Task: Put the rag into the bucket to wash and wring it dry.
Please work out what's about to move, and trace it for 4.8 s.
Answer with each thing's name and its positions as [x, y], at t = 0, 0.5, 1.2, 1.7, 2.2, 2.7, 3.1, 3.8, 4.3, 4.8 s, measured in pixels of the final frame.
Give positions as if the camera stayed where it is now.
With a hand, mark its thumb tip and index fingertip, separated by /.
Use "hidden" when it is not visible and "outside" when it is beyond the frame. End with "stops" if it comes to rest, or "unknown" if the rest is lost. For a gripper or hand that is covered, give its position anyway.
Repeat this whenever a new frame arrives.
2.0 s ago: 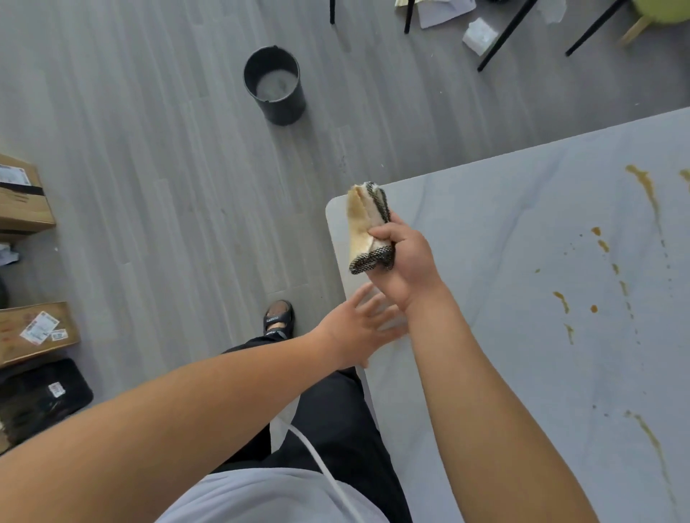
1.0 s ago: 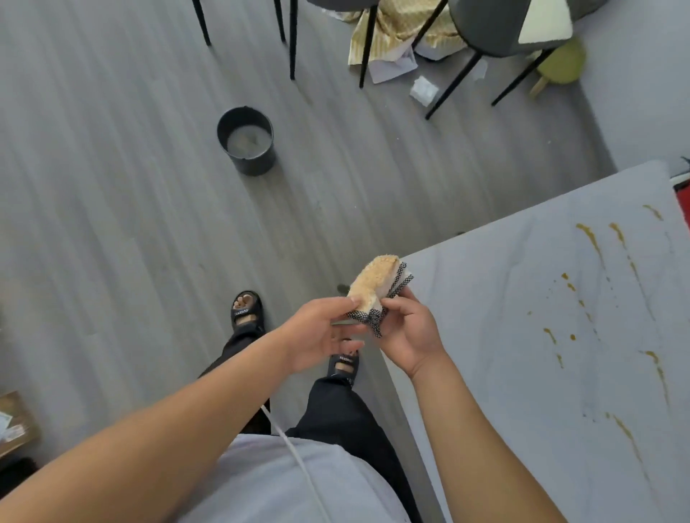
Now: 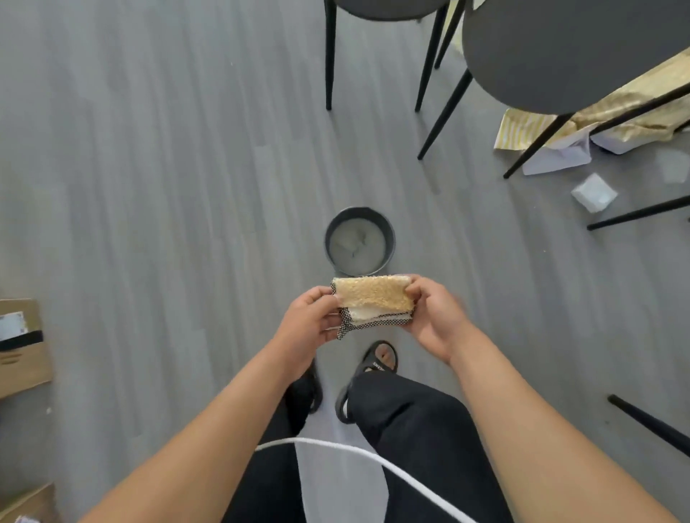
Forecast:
beige rag with dark checkered trim: [373, 301] [360, 242] [363, 234] [364, 238] [354, 253] [362, 244] [360, 248] [355, 250] [357, 249] [358, 243]
left hand: [343, 308]/[344, 305] [338, 229]/[339, 229] [345, 211]/[343, 216] [344, 210]/[339, 217] [334, 230]/[344, 215] [350, 252]/[349, 249] [356, 246]/[353, 245] [356, 251]/[358, 254] [340, 249]/[347, 248] [359, 248]/[358, 245]
right hand: [407, 298]/[390, 286] [367, 242]/[368, 237] [352, 253]/[356, 246] [350, 251]/[358, 241] [353, 247]/[352, 246] [371, 245]/[367, 232] [358, 244]/[361, 242] [364, 224]/[356, 243] [374, 219]/[359, 240] [361, 247]/[352, 238]

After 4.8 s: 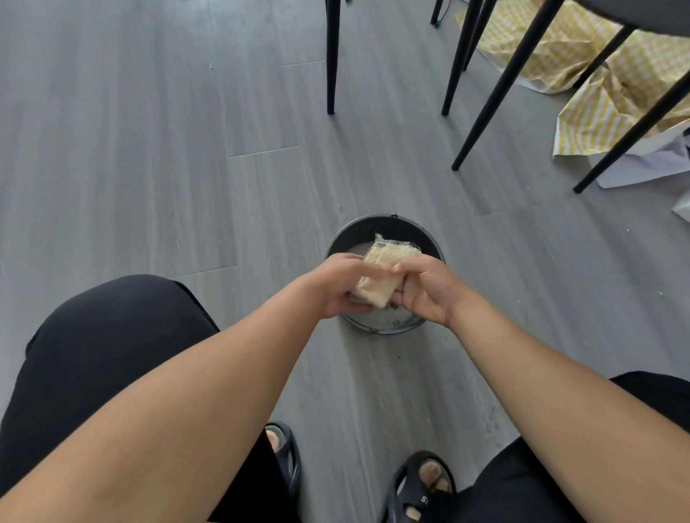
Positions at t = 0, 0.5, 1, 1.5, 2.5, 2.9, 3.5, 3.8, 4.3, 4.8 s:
beige rag with dark checkered trim: [384, 270] [373, 290] [378, 288] [376, 292] [389, 298] [380, 297] [382, 300] [371, 292] [393, 251] [382, 247]
left hand: [387, 276]/[384, 273] [371, 291]/[377, 291] [373, 309]/[382, 307] [358, 303]/[364, 307] [386, 296]/[379, 301] [377, 304]/[387, 301] [370, 313]/[377, 310] [353, 278]/[362, 271] [334, 251]/[326, 255] [332, 254]/[329, 262]
right hand: [391, 275]/[372, 262] [367, 265]/[375, 268] [388, 246]/[385, 275] [379, 241]/[370, 267] [374, 267]/[372, 281] [384, 248]/[374, 275] [389, 258]/[383, 271] [350, 252]/[341, 276] [377, 233]/[366, 244] [376, 212]/[380, 239]

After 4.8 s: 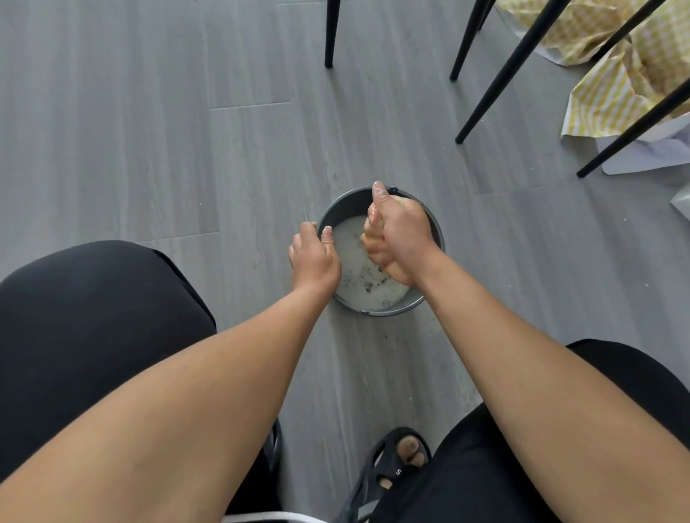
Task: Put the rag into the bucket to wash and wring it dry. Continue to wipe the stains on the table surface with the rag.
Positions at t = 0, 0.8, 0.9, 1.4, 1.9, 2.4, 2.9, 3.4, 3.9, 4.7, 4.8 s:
beige rag with dark checkered trim: [381, 223] [365, 263] [357, 278] [484, 299] hidden hidden hidden hidden hidden hidden hidden
left hand: [324, 227]/[320, 236] [321, 224]/[308, 219] [324, 224]/[307, 220] [495, 176]/[462, 197] unknown
right hand: [377, 184]/[380, 215] [363, 243]/[357, 248] [352, 257]/[348, 262] [478, 168]/[429, 177] unknown

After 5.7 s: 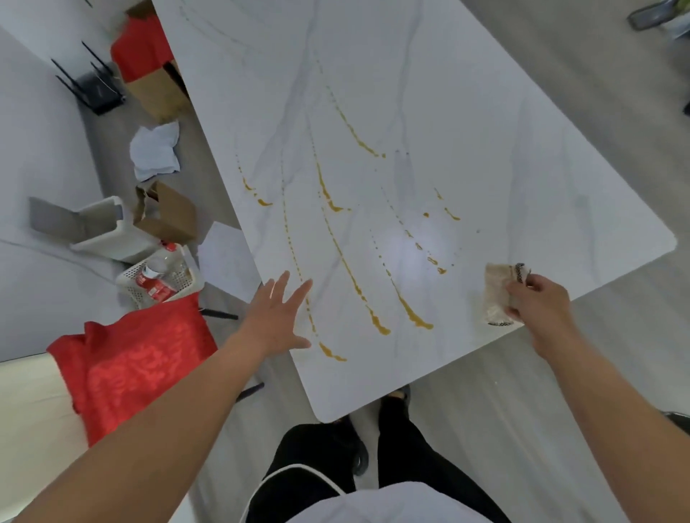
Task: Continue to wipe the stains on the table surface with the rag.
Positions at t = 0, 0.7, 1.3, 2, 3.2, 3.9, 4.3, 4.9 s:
beige rag with dark checkered trim: [503, 293] [526, 213] [481, 238] [501, 227] [422, 273] [477, 304] [466, 317] [390, 343]
left hand: [312, 342]/[305, 279] [340, 312]/[320, 260] [341, 311]/[321, 260] stops
right hand: [509, 285]/[505, 289] [529, 213]/[535, 220] [482, 245]/[484, 237] [502, 230]/[507, 228] [428, 276]/[425, 267] [478, 315]/[479, 303] [465, 328]/[468, 315] [397, 354]/[396, 341]

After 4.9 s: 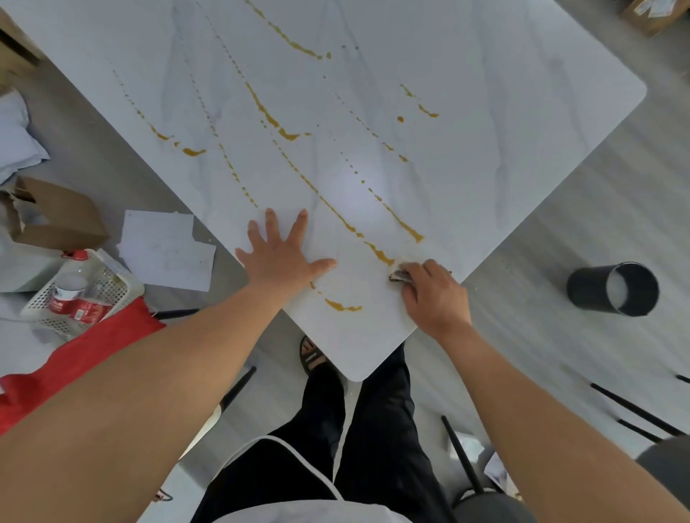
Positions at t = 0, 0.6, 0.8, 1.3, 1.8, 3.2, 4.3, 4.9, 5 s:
beige rag with dark checkered trim: [403, 275] [395, 281] [364, 309] [320, 341] [455, 234] [416, 224] [407, 232] [383, 244] [404, 234]
left hand: [334, 257]/[300, 209] [335, 258]/[299, 211] [335, 259]/[299, 210] [334, 259]/[299, 211] [299, 225]/[267, 184] [310, 216]/[266, 169] [307, 215]/[262, 172] stops
right hand: [415, 284]/[409, 270] [398, 296]/[399, 277] [368, 326]/[368, 307] [326, 349]/[325, 334] [454, 224]/[457, 231] [421, 235]/[420, 223] [409, 243]/[411, 234] [390, 251]/[389, 241] [404, 245]/[408, 237]

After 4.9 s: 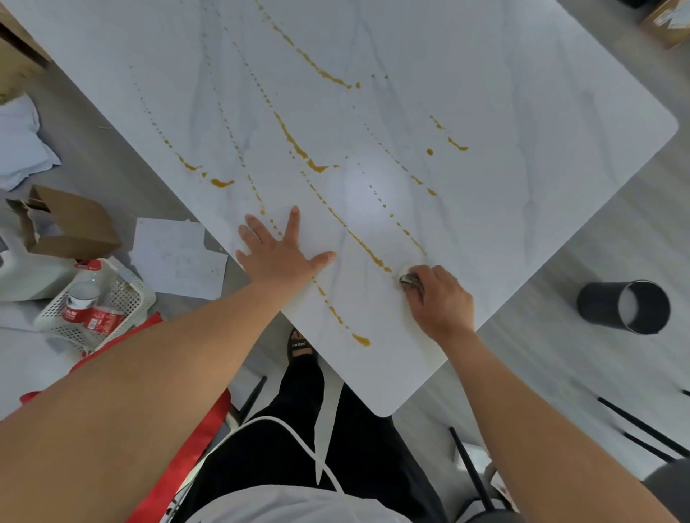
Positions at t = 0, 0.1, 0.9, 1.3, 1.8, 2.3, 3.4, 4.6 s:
beige rag with dark checkered trim: [411, 279] [432, 270] [371, 314] [365, 317] [352, 329] [328, 348] [487, 140] [456, 177]
left hand: [334, 250]/[290, 206] [333, 250]/[290, 206] [333, 253]/[291, 207] [331, 261]/[291, 207] [329, 265]/[291, 207] [325, 266]/[291, 208] [314, 216]/[270, 170] [315, 216]/[270, 170]
right hand: [418, 287]/[417, 277] [432, 281]/[436, 273] [380, 326]/[380, 313] [373, 328]/[371, 313] [356, 344]/[356, 326] [325, 357]/[322, 351] [494, 141]/[492, 142] [460, 191]/[463, 177]

